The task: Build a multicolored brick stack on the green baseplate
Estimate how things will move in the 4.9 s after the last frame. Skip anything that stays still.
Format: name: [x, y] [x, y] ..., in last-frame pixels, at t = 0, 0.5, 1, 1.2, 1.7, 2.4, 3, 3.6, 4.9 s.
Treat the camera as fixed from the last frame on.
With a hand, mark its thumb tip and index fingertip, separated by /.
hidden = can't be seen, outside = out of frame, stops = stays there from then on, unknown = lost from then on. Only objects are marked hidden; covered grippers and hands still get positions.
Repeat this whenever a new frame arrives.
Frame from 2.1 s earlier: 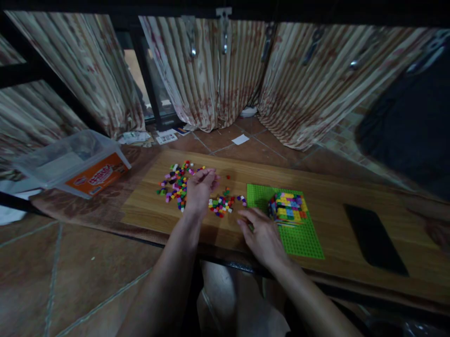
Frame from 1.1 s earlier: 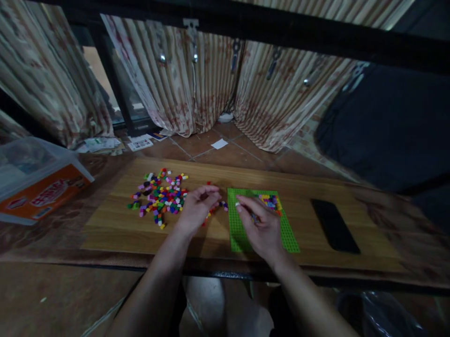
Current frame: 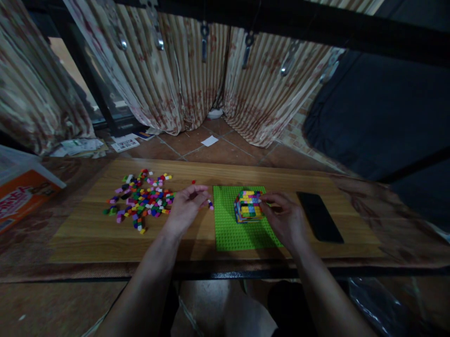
small purple brick: hidden hidden hidden hidden hidden hidden [204, 212] [263, 200] [260, 202]
left hand: [211, 193]/[209, 190] [212, 193]/[210, 190] [212, 194]/[210, 191] [213, 196]/[211, 192] [210, 194]/[207, 191] [192, 190]/[190, 188] [194, 191]/[192, 189] [203, 192]/[201, 189] [205, 192]/[202, 189]
right hand: [263, 203]/[259, 201] [263, 199]/[262, 194] [261, 196]/[260, 194] [261, 196]/[260, 194] [275, 191]/[270, 191] [217, 213]/[210, 210] [207, 214]/[204, 216] [267, 200]/[263, 200] [259, 201]/[264, 198]

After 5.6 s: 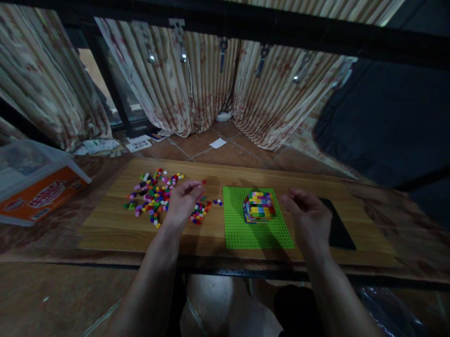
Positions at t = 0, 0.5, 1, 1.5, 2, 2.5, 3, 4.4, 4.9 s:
left hand: [206, 187]/[203, 185] [182, 210]/[186, 201] [177, 211]/[185, 204] [192, 200]/[197, 198] [231, 204]/[235, 196] [242, 204]/[247, 195] [237, 202]/[241, 194] [182, 184]/[184, 180] [156, 179]/[157, 177]
right hand: [279, 198]/[283, 195] [221, 214]/[214, 200] [190, 212]/[186, 211] [225, 195]/[219, 193] [269, 197]/[263, 196] [269, 196]/[261, 194] [266, 192]/[265, 187] [256, 200]/[252, 194] [201, 208]/[196, 205]

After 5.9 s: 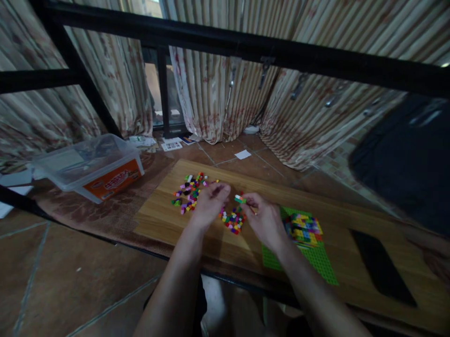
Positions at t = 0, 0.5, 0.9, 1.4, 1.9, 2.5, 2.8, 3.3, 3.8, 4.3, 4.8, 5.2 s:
small lime green brick: [243, 201] [274, 210] [292, 213] [331, 215] [312, 220] [313, 218] [313, 217] hidden hidden hidden hidden hidden
small white brick: [238, 198] hidden hidden hidden hidden hidden hidden hidden [284, 212] [286, 216] [287, 210] [308, 219]
small dark green brick: [242, 198] [261, 202] [280, 207] [271, 207] [270, 208] [269, 208] [269, 208] [274, 209] [281, 217] hidden hidden hidden
small orange brick: hidden hidden [279, 212] [271, 203] [271, 204] [271, 204] [270, 205] [273, 212] hidden hidden hidden hidden
left hand: [233, 188]/[232, 190] [279, 208]/[275, 213] [285, 206]/[280, 210] [274, 204]/[270, 205] [274, 204]/[270, 205] [274, 204]/[268, 205] [273, 204]/[268, 205] [274, 207]/[273, 208] [285, 212]/[281, 211] [292, 216]/[285, 221] [289, 213]/[290, 212] [309, 222]/[317, 222]
right hand: [244, 204]/[240, 199] [275, 214]/[273, 211] [295, 215]/[291, 210] [335, 221]/[333, 216] [316, 224]/[312, 221] [315, 218]/[313, 213] [312, 218]/[311, 214] [323, 215]/[320, 211] [293, 221]/[291, 212] [290, 221]/[285, 221] [351, 213]/[347, 216] [337, 213]/[334, 216]

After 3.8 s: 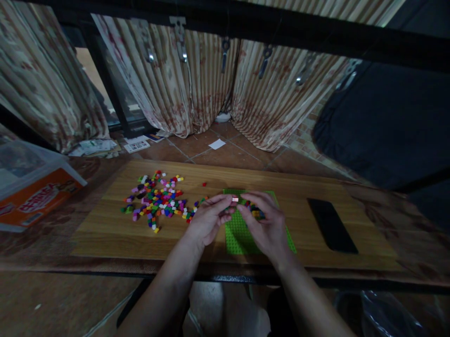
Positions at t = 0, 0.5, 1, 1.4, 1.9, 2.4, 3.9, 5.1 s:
small white brick: [235, 199] [235, 203] [239, 196] [261, 200] [263, 198] [262, 199] hidden hidden
left hand: [235, 199]/[234, 199] [239, 203]/[236, 208] [242, 198]/[243, 197] [262, 203]/[269, 202] [264, 202]/[268, 196] [257, 199]/[262, 192] [266, 197]/[265, 195] [257, 190]/[256, 197]
right hand: [242, 206]/[240, 197] [240, 207]/[236, 208] [295, 187]/[293, 190] [287, 189]/[286, 192] [284, 188]/[285, 192] [283, 189]/[284, 191] [286, 188]/[282, 187] [265, 197]/[260, 197]

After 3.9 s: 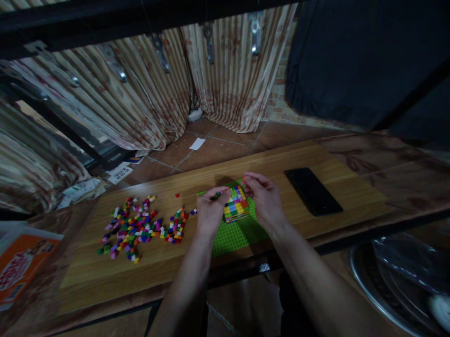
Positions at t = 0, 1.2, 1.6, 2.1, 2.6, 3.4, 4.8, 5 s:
small dark green brick: hidden hidden hidden hidden hidden [210, 196] [217, 196] [220, 196]
small orange brick: hidden [221, 194] [225, 197] [230, 188] [232, 186] hidden hidden hidden
left hand: [232, 191]/[231, 189] [219, 188]/[224, 195] [226, 193]/[226, 191] [228, 192]/[228, 191] [227, 192]/[228, 191] [199, 190]/[210, 184] [219, 199]/[220, 193] [221, 200]/[226, 195]
right hand: [245, 177]/[244, 175] [228, 193]/[223, 194] [229, 193]/[224, 194] [232, 189]/[228, 187] [233, 187]/[230, 185] [215, 199]/[210, 192] [241, 177]/[240, 176] [239, 178]/[239, 177]

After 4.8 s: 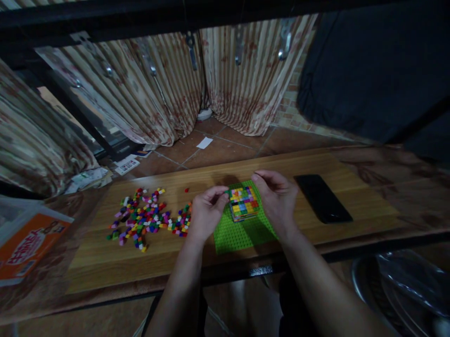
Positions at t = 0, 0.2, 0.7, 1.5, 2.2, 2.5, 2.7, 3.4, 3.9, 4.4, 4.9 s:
left hand: [230, 196]/[231, 191] [233, 197]/[237, 193] [237, 197]/[241, 189] [231, 194]/[232, 188] [228, 191]/[229, 191] [237, 194]/[235, 194] [232, 195]/[233, 193] [236, 196]/[238, 194] [230, 193]/[230, 191] [232, 194]/[237, 193] [238, 195]/[240, 194]

